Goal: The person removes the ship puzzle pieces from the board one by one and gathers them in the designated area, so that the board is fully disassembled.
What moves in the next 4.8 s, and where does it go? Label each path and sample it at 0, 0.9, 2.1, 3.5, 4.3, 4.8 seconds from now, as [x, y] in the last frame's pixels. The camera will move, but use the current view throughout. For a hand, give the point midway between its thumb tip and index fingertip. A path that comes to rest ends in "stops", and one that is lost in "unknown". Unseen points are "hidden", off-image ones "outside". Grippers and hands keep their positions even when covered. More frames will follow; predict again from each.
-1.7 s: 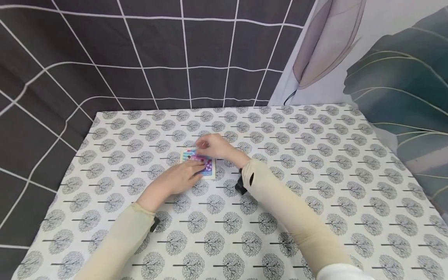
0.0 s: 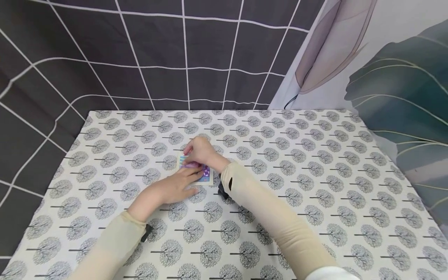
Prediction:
light blue striped puzzle piece with ship's funnel: [183, 159] [182, 159] [185, 158] [193, 157] [213, 158] [220, 158]
right hand: [185, 159] [185, 159] [185, 160] [194, 159] [215, 160] [220, 159]

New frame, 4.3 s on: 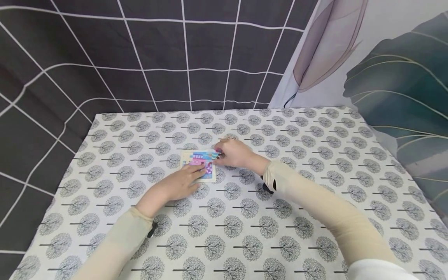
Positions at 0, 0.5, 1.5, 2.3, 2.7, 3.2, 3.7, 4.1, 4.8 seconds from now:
right hand: [217, 158] [222, 157] [223, 156] [222, 155] [213, 150] [198, 156] [193, 158] stops

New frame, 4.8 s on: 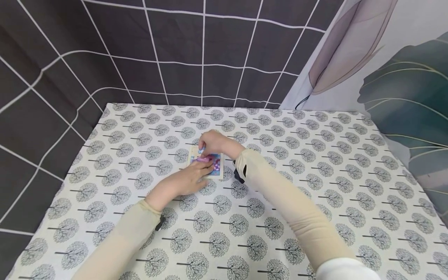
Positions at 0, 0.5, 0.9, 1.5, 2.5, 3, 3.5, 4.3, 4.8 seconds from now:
blue and pink puzzle piece with ship's windows: [202, 151] [204, 150] [205, 150] [208, 151] [220, 152] [239, 153] [252, 152] stops
right hand: [202, 155] [204, 153] [204, 153] [206, 154] [220, 153] [239, 156] [253, 153] stops

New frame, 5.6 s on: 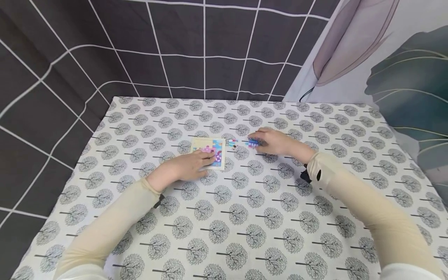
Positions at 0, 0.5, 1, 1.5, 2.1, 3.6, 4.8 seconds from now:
sky-blue corner puzzle piece: [218, 145] [218, 145] [218, 145] [216, 146] [217, 145] [218, 144] [250, 146]
right hand: [255, 143] [242, 138] [229, 143] [218, 148] [218, 149] [219, 144] [252, 147]

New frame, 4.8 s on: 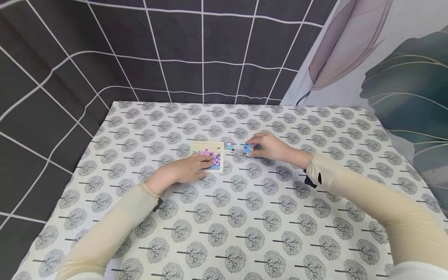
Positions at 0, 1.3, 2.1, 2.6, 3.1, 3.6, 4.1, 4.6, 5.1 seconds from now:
sky-blue corner puzzle piece: [248, 149] [272, 149] [270, 149] stops
left hand: [214, 168] [213, 168] [213, 169] [214, 168] [212, 166] [211, 168] [208, 173] [206, 173] [204, 174]
right hand: [250, 150] [276, 149] [275, 150] [275, 150] [268, 143] [239, 145] [217, 151] [200, 152] [197, 154]

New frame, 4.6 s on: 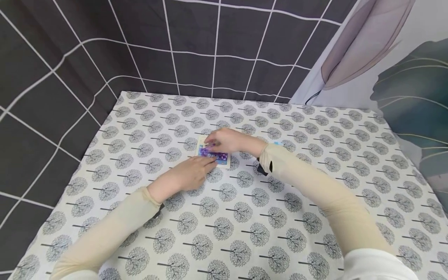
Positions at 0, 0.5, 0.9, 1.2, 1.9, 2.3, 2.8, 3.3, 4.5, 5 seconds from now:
purple puzzle piece with ship's bow: [204, 151] [202, 151] [203, 150] [204, 149] [202, 148] [203, 149] [206, 147] [217, 145] [242, 155] [240, 155]
right hand: [209, 146] [206, 148] [204, 149] [205, 149] [205, 149] [206, 150] [207, 148] [216, 147] [242, 157] [241, 158]

